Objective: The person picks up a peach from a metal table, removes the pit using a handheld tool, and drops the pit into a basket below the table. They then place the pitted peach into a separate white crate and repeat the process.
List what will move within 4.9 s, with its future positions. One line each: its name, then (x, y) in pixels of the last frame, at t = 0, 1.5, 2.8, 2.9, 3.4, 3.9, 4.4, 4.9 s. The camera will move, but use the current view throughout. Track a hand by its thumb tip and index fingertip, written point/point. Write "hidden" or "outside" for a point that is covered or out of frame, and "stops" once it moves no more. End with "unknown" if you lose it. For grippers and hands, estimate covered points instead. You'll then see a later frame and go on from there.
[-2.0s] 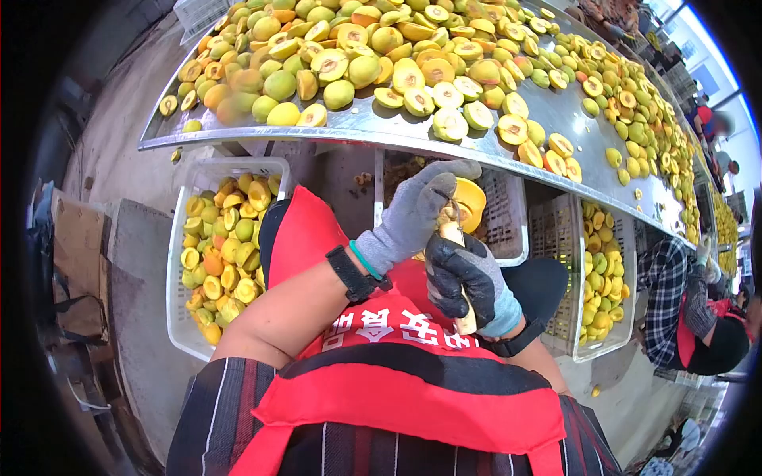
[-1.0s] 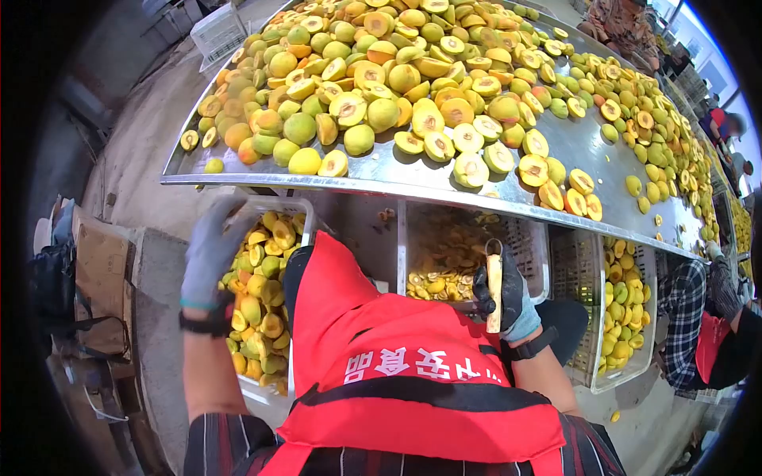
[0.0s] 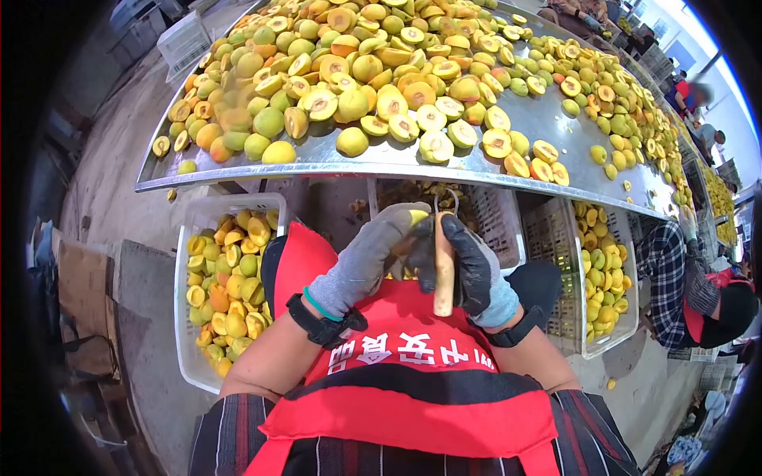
wooden-handled pitting tool: (444, 256) (439, 298) (473, 251) (476, 250) (466, 233) (444, 240) (465, 222) (462, 243)
yellow peach half: (417, 219) (410, 225) (465, 202) (468, 201) hidden hidden hidden hidden
yellow peach half: (351, 142) (351, 142) (351, 142) (351, 142) (351, 142) (411, 131) (537, 178) (569, 210)
left hand: (395, 213)/(424, 212) (390, 211)/(422, 204) (456, 184)/(469, 189) (460, 184)/(469, 188) (271, 208)/(264, 195) (375, 153)/(357, 128) (404, 156)/(426, 163) (450, 196)/(454, 175)
right hand: (452, 219)/(419, 230) (406, 267)/(399, 291) (459, 232)/(454, 241) (461, 232)/(457, 240) (461, 242)/(470, 235) (439, 247)/(449, 241) (459, 227)/(458, 227) (451, 233)/(447, 237)

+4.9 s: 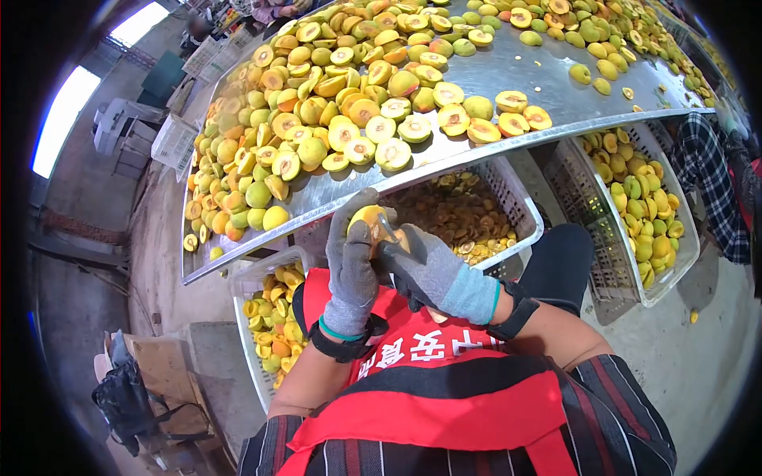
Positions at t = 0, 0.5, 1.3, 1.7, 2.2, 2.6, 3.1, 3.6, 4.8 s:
wooden-handled pitting tool: (407, 252) (401, 267) (437, 276) (471, 238) (467, 234) (476, 222) (447, 242) (439, 247) (425, 258)
yellow peach half: (370, 225) (379, 239) (388, 219) (264, 274) hidden hidden hidden hidden hidden
yellow-green peach half: (393, 155) (393, 155) (393, 155) (393, 155) (393, 153) (411, 189) (397, 220) (398, 228) (389, 228)
left hand: (357, 223)/(370, 195) (380, 222)/(400, 226) (366, 203)/(395, 197) (250, 270)/(257, 261) (401, 157)/(383, 137) (426, 204)/(423, 172) (388, 211)/(406, 192) (378, 216)/(392, 196) (393, 225)/(400, 189)
right hand: (384, 250)/(395, 251) (386, 281)/(387, 266) (419, 243)/(407, 271) (472, 195)/(455, 229) (472, 196)/(453, 208) (471, 189)/(459, 202) (427, 244)/(430, 247) (419, 249)/(431, 252) (400, 261)/(406, 255)

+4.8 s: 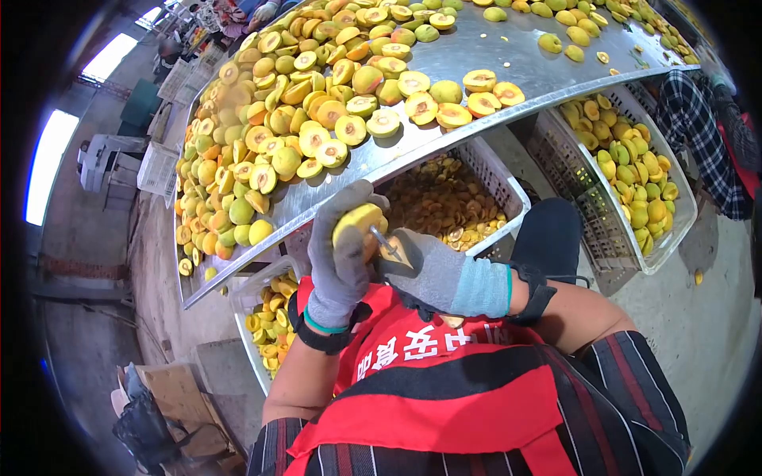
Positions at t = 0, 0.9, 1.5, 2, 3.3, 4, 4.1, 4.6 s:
wooden-handled pitting tool: (400, 256) (390, 262) (392, 266) (412, 279) (421, 267) (423, 253) (424, 257) (398, 264)
yellow-green peach half: (360, 230) (354, 237) (357, 237) (372, 219) (368, 214) hidden hidden hidden
left hand: (353, 230)/(361, 190) (354, 241)/(348, 196) (367, 240)/(364, 203) (375, 219)/(384, 199) (348, 206)/(372, 185) (235, 254)/(226, 252) (254, 233)/(240, 233) (227, 232)/(255, 211)
right hand: (374, 263)/(381, 255) (367, 280)/(374, 279) (368, 284)/(379, 291) (370, 282)/(383, 288) (400, 244)/(399, 270) (417, 208)/(404, 247) (416, 212)/(405, 253) (374, 262)/(384, 266)

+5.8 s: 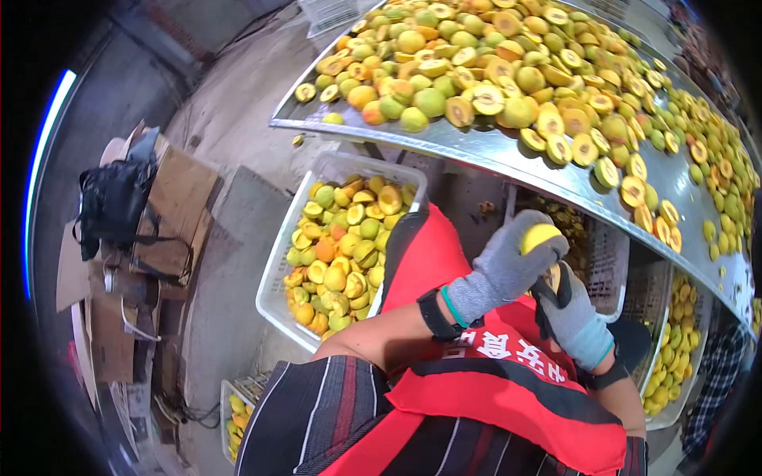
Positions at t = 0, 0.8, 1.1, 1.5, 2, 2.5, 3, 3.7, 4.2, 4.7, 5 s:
wooden-handled pitting tool: (552, 281) (540, 288) (549, 287) (579, 305) (593, 291) (586, 292) (598, 283) (584, 272) (577, 304) (598, 312) (619, 304)
yellow peach half: (539, 239) (545, 252) (553, 251) (566, 244) (502, 207) hidden hidden hidden hidden hidden hidden
yellow peach half: (532, 139) (532, 139) (532, 139) (532, 139) (532, 139) (532, 139) (560, 169) (568, 240) (575, 250) (583, 250) (595, 245)
left hand: (553, 247)/(554, 229) (556, 239)/(558, 246) (565, 233)/(567, 248) (571, 216)/(587, 232) (467, 173)/(508, 194) (511, 146)/(507, 122) (565, 163)/(570, 154) (576, 213)/(590, 218) (591, 230)/(599, 239) (600, 236)/(602, 235) (609, 228)/(614, 231)
right hand: (536, 292)/(543, 283) (522, 297)/(531, 283) (532, 290)/(533, 289) (569, 281)/(562, 300) (605, 262)/(590, 278) (602, 262)/(582, 283) (615, 256)/(585, 270) (577, 267)/(569, 275) (571, 286)/(559, 291) (600, 273)/(581, 300) (625, 274)/(613, 298)

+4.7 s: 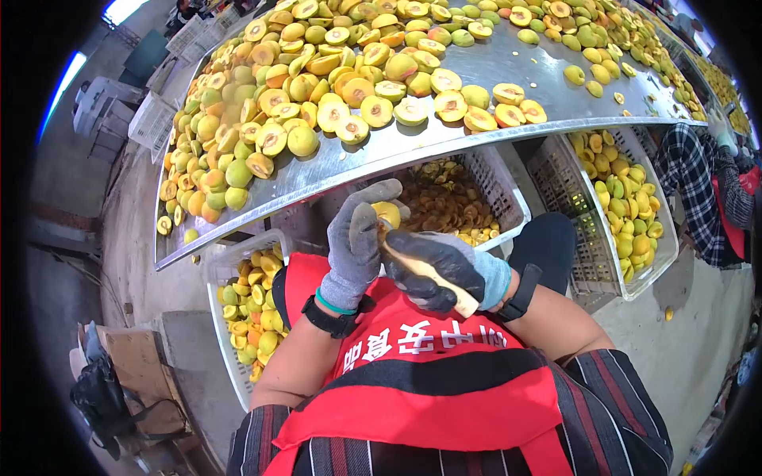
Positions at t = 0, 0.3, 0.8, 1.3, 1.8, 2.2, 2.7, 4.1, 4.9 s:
wooden-handled pitting tool: (426, 270) (452, 243) (454, 230) (453, 236) (447, 233) (463, 204) (450, 232) (430, 254) (440, 277)
yellow peach half: (386, 218) (410, 196) (396, 194) hidden hidden hidden hidden hidden hidden
yellow-green peach half: (351, 130) (351, 130) (351, 130) (351, 130) (352, 132) (377, 151) (393, 215) (403, 220) (403, 229)
left hand: (364, 206)/(392, 190) (391, 180)/(415, 172) (371, 170)/(403, 166) (275, 235)/(274, 223) (357, 149)/(347, 117) (402, 166)/(391, 138) (402, 211)/(409, 187) (409, 201)/(420, 200) (411, 203)/(423, 205)
right hand: (398, 234)/(396, 273) (440, 209)/(436, 244) (446, 193)/(432, 225) (435, 216)/(433, 240) (428, 211)/(427, 236) (458, 177)/(444, 193) (443, 210)/(426, 220) (406, 253)/(404, 260) (411, 261)/(412, 280)

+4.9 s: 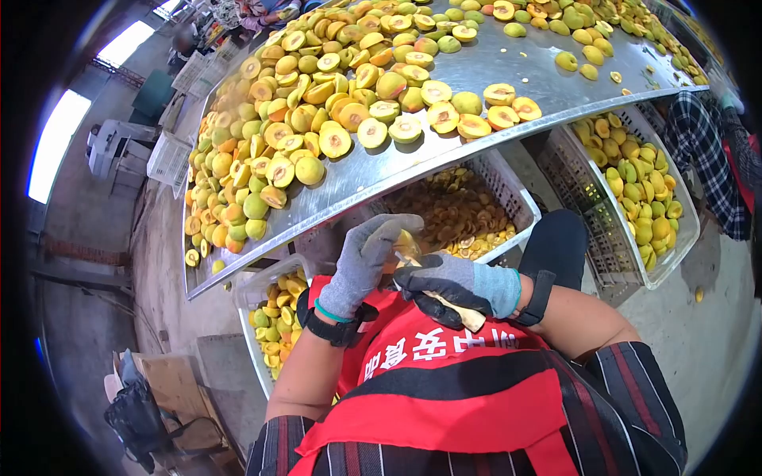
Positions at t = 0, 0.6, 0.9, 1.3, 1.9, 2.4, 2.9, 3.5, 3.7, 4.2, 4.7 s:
wooden-handled pitting tool: (433, 292) (437, 284) (441, 277) (451, 251) (445, 244) (410, 239) (411, 255) (409, 293) (409, 289) (400, 303) (407, 297)
yellow-green peach half: (405, 246) (401, 230) (397, 229) (343, 227) hidden hidden hidden hidden hidden hidden hidden
yellow-green peach half: (310, 170) (310, 170) (310, 170) (310, 170) (310, 165) (346, 215) (372, 234) (378, 260) (380, 251) (381, 253) (400, 238)
left hand: (400, 224)/(415, 223) (391, 214)/(397, 201) (378, 210)/(402, 199) (307, 215)/(356, 202) (319, 172)/(302, 152) (318, 215)/(342, 185) (372, 242)/(367, 201) (375, 268)/(379, 240) (372, 256)/(366, 234) (363, 252)/(369, 227) (363, 229)/(383, 213)
right hand: (403, 279)/(409, 296) (405, 254)/(401, 282) (413, 248)/(415, 278) (441, 222)/(430, 252) (436, 218)/(427, 240) (390, 239)/(394, 248) (389, 252)/(395, 263) (394, 301)/(402, 300) (391, 298)/(399, 298) (374, 278)/(380, 307) (387, 275)/(391, 300)

